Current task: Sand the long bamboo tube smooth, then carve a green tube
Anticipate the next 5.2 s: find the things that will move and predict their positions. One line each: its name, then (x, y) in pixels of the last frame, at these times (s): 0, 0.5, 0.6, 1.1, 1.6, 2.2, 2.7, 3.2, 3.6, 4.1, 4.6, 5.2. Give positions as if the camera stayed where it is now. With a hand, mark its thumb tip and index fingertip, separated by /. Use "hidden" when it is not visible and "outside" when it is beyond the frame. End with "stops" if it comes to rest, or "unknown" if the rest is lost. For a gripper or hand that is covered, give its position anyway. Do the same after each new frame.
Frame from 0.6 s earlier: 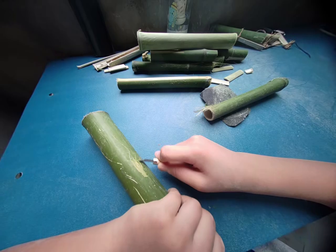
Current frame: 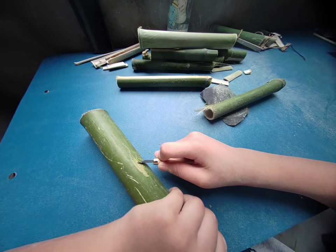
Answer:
small carving knife with pale wooden handle: (156, 162) (159, 164) (157, 160) (153, 158) (154, 160) (149, 154) (152, 159) (153, 161) (160, 167) (143, 147) (150, 155) (148, 154)
thick scratched green bamboo tube: (127, 160) (126, 162) (127, 161) (125, 159) (126, 159) (126, 162) (131, 167) stops
left hand: (211, 234)/(196, 233) (210, 238)/(196, 239) (211, 238)/(195, 240) (209, 238)/(194, 245) (210, 240)/(194, 245) (214, 243)/(194, 242) (214, 247)/(196, 244) outside/(199, 250) outside (215, 249)/(198, 250) (214, 251)/(199, 251) outside/(199, 251)
right hand: (165, 170)/(182, 171) (165, 172)/(179, 173) (164, 168)/(180, 169) (158, 164)/(168, 167) (161, 170)/(175, 171) (156, 161)/(169, 161) (156, 163)/(172, 164) (157, 168)/(176, 167) (164, 170)/(182, 169) (148, 154)/(159, 156) (154, 161)/(168, 162) (154, 161)/(171, 160)

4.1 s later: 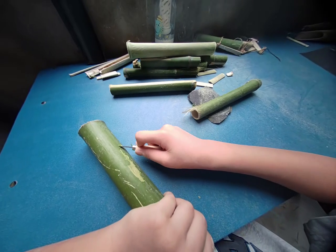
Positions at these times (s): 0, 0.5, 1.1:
small carving knife with pale wooden handle: (135, 148) (142, 155) (139, 153)
right hand: (140, 153)/(150, 155) (145, 159)/(159, 160) (146, 160)/(161, 157)

